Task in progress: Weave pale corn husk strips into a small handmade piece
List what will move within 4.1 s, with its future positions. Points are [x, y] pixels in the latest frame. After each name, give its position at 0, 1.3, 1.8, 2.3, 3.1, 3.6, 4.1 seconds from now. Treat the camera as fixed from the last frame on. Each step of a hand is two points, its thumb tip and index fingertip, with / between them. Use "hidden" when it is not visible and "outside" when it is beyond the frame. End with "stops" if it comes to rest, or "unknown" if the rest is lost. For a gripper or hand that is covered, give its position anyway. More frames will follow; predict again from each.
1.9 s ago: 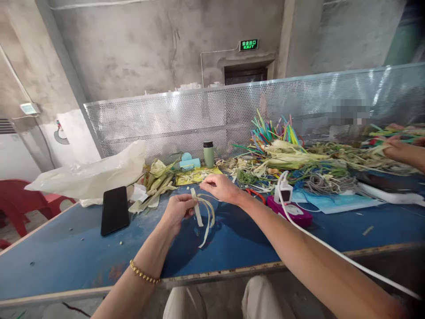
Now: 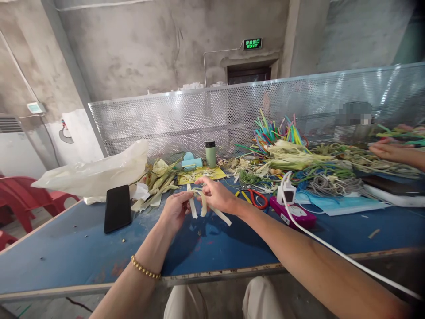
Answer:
left hand: [195, 193]/[194, 198] [194, 197]/[190, 200] [200, 196]/[198, 198] stops
right hand: [196, 198]/[195, 189] [195, 195]/[197, 199] [199, 187]/[203, 191] [201, 188]/[204, 190] [208, 191]/[210, 195] [210, 191]/[205, 194] [201, 181]/[203, 186]

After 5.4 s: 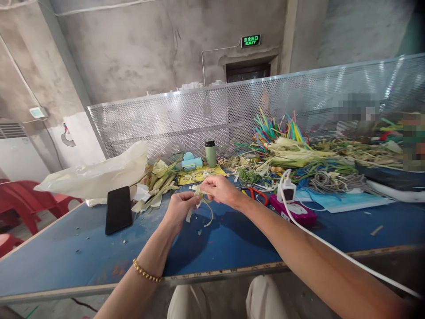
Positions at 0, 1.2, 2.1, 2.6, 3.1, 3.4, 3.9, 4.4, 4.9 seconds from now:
pale woven corn husk strips: [199, 194] [203, 194] [205, 196] [205, 201] [204, 202] [205, 202] [201, 200] [188, 198] [190, 195]
left hand: [205, 196]/[199, 205] [207, 201]/[204, 207] [210, 200]/[205, 210] [206, 194]/[211, 208] [207, 194]/[213, 206] [210, 197]/[210, 208] [205, 196]/[204, 203] [191, 187]/[189, 193] [196, 191]/[192, 193]
right hand: [199, 186]/[203, 192] [202, 189]/[209, 196] [208, 194]/[208, 198] [201, 194]/[201, 194] [199, 194]/[199, 194] [199, 189]/[198, 190] [208, 186]/[203, 186] [188, 205]/[200, 213] [192, 205]/[199, 213]

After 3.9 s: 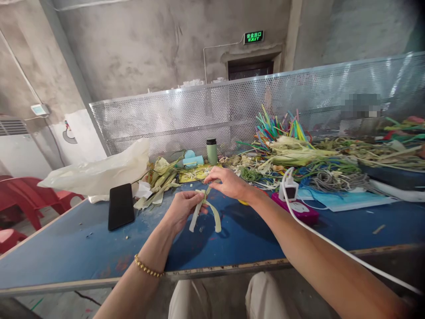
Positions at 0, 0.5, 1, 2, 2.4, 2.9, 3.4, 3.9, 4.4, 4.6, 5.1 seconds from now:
pale woven corn husk strips: [203, 198] [189, 195] [192, 193] [197, 197] [201, 199] [195, 189] [190, 180] [192, 175] [186, 173] stops
yellow and red handled scissors: [246, 202] [246, 202] [246, 202] [246, 202] [246, 202] [246, 202] [246, 202] [247, 193] [245, 193] [245, 193] [242, 187]
left hand: [207, 193]/[206, 200] [193, 185]/[191, 190] [197, 188]/[194, 191] [204, 192]/[200, 196] [212, 197]/[208, 201] [200, 190]/[197, 190] [196, 185]/[190, 175] [195, 173]/[191, 170] [187, 171]/[185, 167] stops
right hand: [210, 184]/[204, 184] [190, 203]/[202, 210] [194, 202]/[200, 210] [196, 187]/[201, 188] [197, 188]/[198, 192] [244, 183]/[246, 183] [247, 191]/[246, 188] [246, 193]/[251, 192] [247, 192]/[251, 190] [246, 193]/[251, 190] [240, 187]/[242, 187]

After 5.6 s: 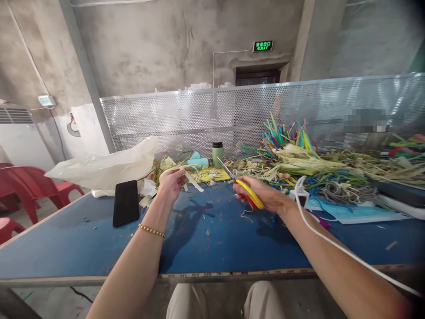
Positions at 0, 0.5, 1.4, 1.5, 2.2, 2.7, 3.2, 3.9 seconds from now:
yellow and red handled scissors: [239, 183] [228, 190] [224, 193] stops
left hand: [186, 170]/[184, 167] [179, 163]/[176, 160] [184, 163]/[180, 161] [184, 163]/[180, 161] [185, 163]/[181, 161] [185, 163]/[182, 162] [189, 164]/[186, 162] [191, 164]/[186, 163]
right hand: [231, 188]/[235, 185] [217, 194]/[218, 194] [214, 198]/[215, 198] [213, 198]/[215, 198] [214, 198]/[214, 199] [213, 200]/[213, 198] [213, 199]/[218, 203] [213, 198]/[223, 203]

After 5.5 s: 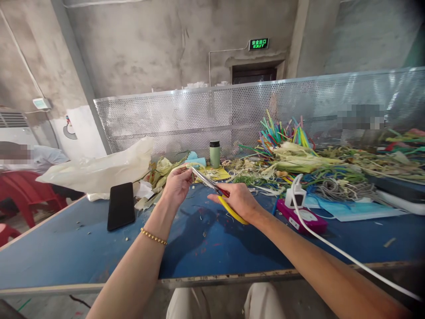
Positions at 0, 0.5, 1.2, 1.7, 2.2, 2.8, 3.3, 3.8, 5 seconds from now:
pale woven corn husk strips: [191, 167] [192, 169] [190, 169] [197, 176] [208, 177] [209, 184] stops
yellow and red handled scissors: [219, 191] [220, 191] [233, 182] [249, 191] [264, 190] stops
left hand: [194, 169]/[191, 166] [197, 171]/[194, 167] [193, 170]/[189, 164] [199, 178]/[199, 171] [212, 184]/[211, 180] [212, 185]/[209, 187] [211, 186]/[208, 190] [210, 182]/[207, 188] [215, 185]/[211, 192]
right hand: [208, 196]/[216, 197] [210, 194]/[217, 194] [221, 183]/[222, 181] [249, 188]/[250, 186] [214, 173]/[204, 171] [214, 186]/[211, 185] [213, 183]/[215, 186] [212, 184]/[214, 187] [211, 178]/[212, 182]

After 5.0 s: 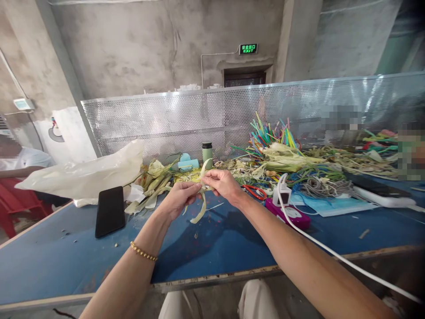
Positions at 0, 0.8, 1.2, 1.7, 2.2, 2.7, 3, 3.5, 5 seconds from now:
right hand: [201, 179]/[203, 183] [202, 177]/[202, 180] [203, 176]/[203, 179] [204, 175]/[206, 181] [202, 184]/[202, 188] [205, 183]/[205, 188] [207, 180]/[208, 185] [202, 182]/[204, 187] [203, 188]/[202, 193]

